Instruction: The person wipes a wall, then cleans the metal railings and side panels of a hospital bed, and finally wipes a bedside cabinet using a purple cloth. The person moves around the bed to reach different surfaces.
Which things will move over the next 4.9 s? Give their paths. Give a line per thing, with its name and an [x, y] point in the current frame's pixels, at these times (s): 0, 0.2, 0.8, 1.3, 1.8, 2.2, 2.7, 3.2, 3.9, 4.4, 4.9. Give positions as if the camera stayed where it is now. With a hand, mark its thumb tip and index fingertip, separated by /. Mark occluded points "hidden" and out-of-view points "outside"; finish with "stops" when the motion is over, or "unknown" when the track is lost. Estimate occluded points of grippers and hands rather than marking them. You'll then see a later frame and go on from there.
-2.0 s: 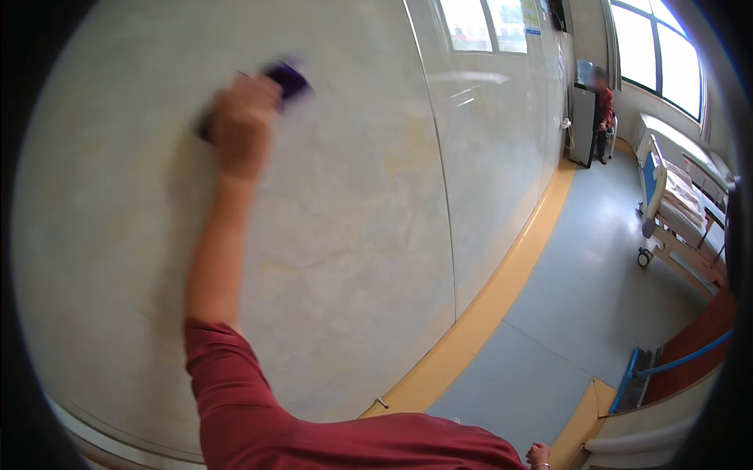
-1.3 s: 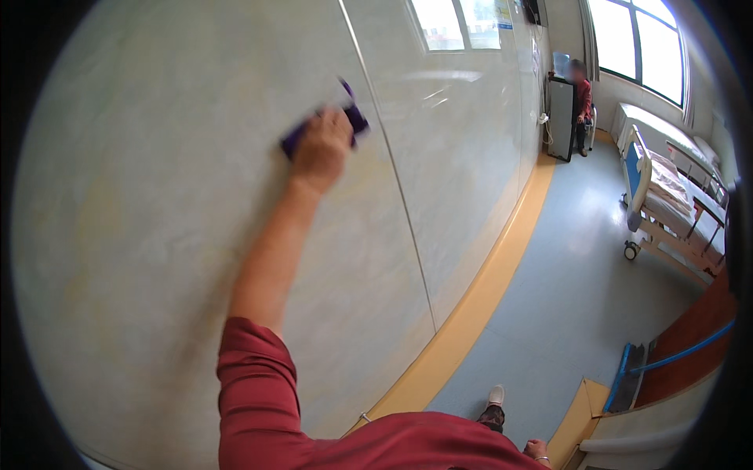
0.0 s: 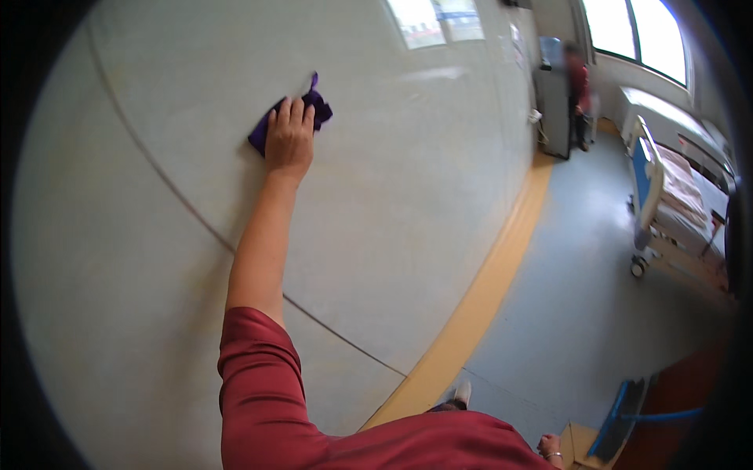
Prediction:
purple cloth: [291, 121] [365, 157] [347, 83] [333, 28] [430, 234] [398, 34] [461, 129] [451, 89] [489, 128] [492, 96] [542, 188]
left hand: [308, 123]/[310, 105] [376, 159]/[378, 149] unknown
right hand: [543, 437]/[540, 436] [547, 452]/[544, 452] [558, 391]/[555, 390] [568, 367]/[565, 367] [573, 363]/[572, 366] [598, 290]/[595, 290] [612, 321]/[610, 322] [610, 302]/[607, 302] [627, 261]/[625, 261] [624, 269]/[623, 271] [628, 270]/[627, 273]

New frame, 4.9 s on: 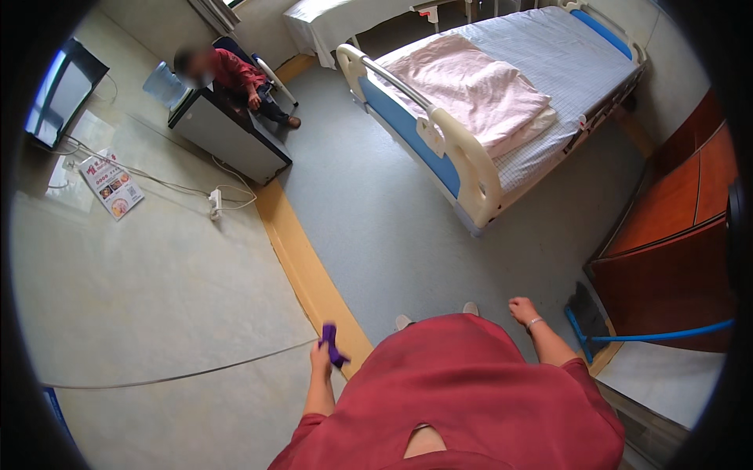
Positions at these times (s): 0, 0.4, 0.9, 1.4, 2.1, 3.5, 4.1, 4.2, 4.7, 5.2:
purple cloth: [333, 345] [459, 237] [519, 244] [524, 228] [488, 181] [493, 206] [589, 126] [589, 132] [593, 129] [587, 126]
left hand: [327, 342]/[329, 340] [441, 229]/[448, 220] [510, 240]/[515, 234] [505, 220]/[506, 217] [484, 174]/[450, 161] [498, 212]/[500, 206] [582, 119]/[575, 113] [592, 115]/[586, 111] [585, 120]/[577, 120] [583, 131]/[579, 131]
right hand: [510, 305]/[509, 303] [488, 231]/[471, 227] [536, 228]/[529, 227] [542, 225]/[540, 227] [527, 210]/[523, 212] [582, 214]/[579, 216] [595, 145]/[583, 148] [594, 140]/[588, 136] [594, 126]/[588, 122] [591, 136]/[585, 132]

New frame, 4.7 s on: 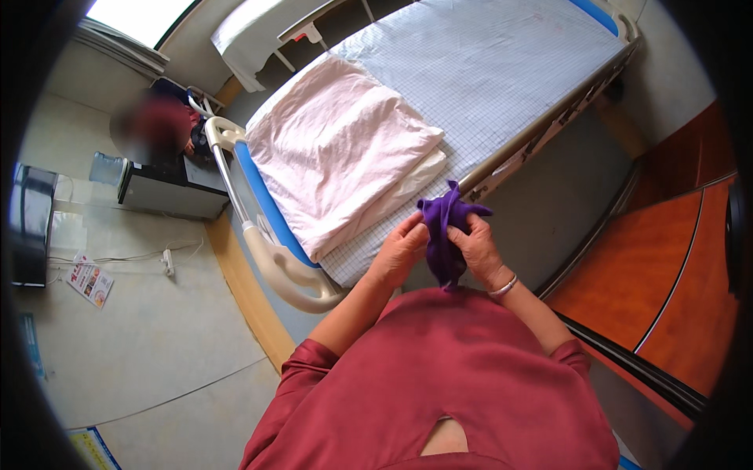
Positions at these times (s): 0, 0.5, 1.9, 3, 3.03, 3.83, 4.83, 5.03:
purple cloth: [446, 231] [445, 218] [473, 179] [524, 127] [527, 127] [568, 100] [593, 85] [597, 79]
left hand: [423, 225]/[426, 210] [431, 231]/[431, 225] [433, 183]/[433, 173] [265, 261]/[245, 262] [265, 260]/[245, 262] [259, 269]/[242, 274] [450, 183]/[448, 175] [491, 171]/[489, 168]
right hand: [445, 228]/[440, 217] [438, 243]/[437, 230] [445, 197]/[449, 174] [511, 136]/[539, 134] [513, 135]/[541, 135] [562, 98]/[575, 104] [588, 88]/[601, 93] [593, 82]/[604, 87]

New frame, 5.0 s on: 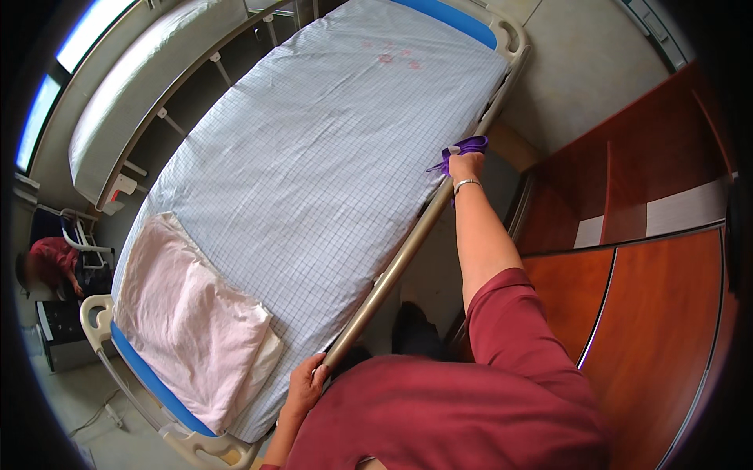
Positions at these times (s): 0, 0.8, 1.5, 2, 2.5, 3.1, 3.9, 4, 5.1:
purple cloth: [464, 150] [485, 103] [500, 82] [511, 70] [513, 61] [530, 63] [560, 38] [564, 13] [514, 30]
left hand: [323, 368]/[322, 358] [386, 293]/[370, 277] [378, 295]/[365, 282] [367, 301]/[353, 297] [438, 191]/[417, 177] [479, 120]/[469, 124] [475, 122]/[466, 133] [473, 122]/[465, 135] [476, 121]/[468, 124]
right hand: [457, 158]/[474, 157] [481, 107]/[495, 111] [495, 86]/[510, 89] [506, 72]/[517, 75] [508, 63]/[519, 67] [536, 53]/[534, 57] [562, 41]/[558, 35] [565, 19]/[560, 12] [516, 34]/[510, 27]

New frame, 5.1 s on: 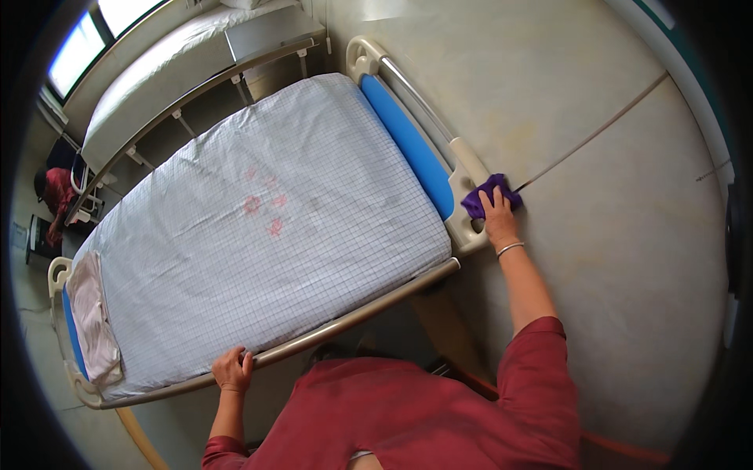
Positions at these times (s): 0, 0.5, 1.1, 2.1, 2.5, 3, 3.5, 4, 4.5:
purple cloth: [491, 197] [473, 161] [458, 138] [393, 67] [410, 67] [487, 145] [482, 91] outside [446, 32]
left hand: [248, 355]/[242, 351] [251, 362]/[243, 356] [257, 371]/[250, 363] [296, 334]/[290, 335] [294, 329]/[288, 331] [300, 320]/[292, 319] [298, 318]/[289, 316] [297, 320]/[288, 318] [297, 325]/[288, 324]
right hand: [491, 206]/[485, 190] [471, 171]/[459, 156] [452, 146]/[442, 138] [385, 75]/[380, 72] [416, 65]/[418, 66] [493, 149]/[495, 151] [483, 108]/[483, 107] outside [446, 39]/[449, 42]

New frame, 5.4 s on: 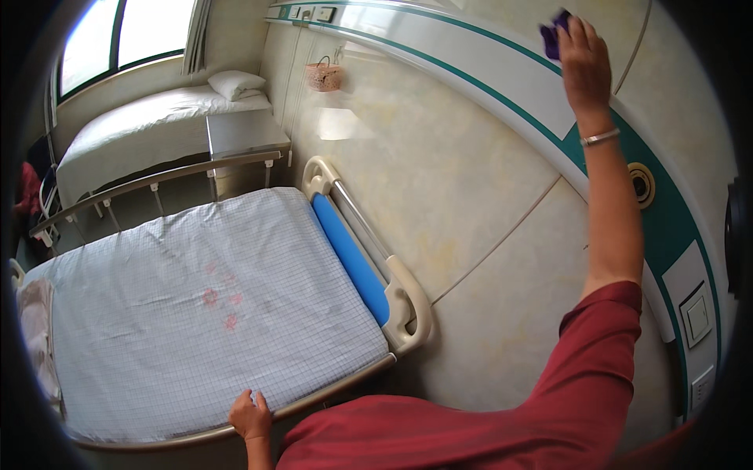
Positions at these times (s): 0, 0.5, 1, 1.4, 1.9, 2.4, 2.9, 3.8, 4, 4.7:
purple cloth: [558, 35] [536, 86] [468, 68] [404, 200] [317, 356] [311, 399] [200, 438] [95, 439] hidden hidden
left hand: [258, 396]/[249, 394] [257, 395]/[249, 393] [252, 398]/[243, 396] [256, 396]/[247, 395] [258, 397]/[252, 399] [250, 414]/[246, 414] outside outside outside outside
right hand: [564, 43]/[561, 30] [525, 96]/[516, 83] [461, 83]/[454, 74] [401, 208]/[396, 208] [328, 352]/[313, 356] [323, 399]/[304, 404] [202, 436]/[195, 443] [98, 439]/[95, 444] unknown

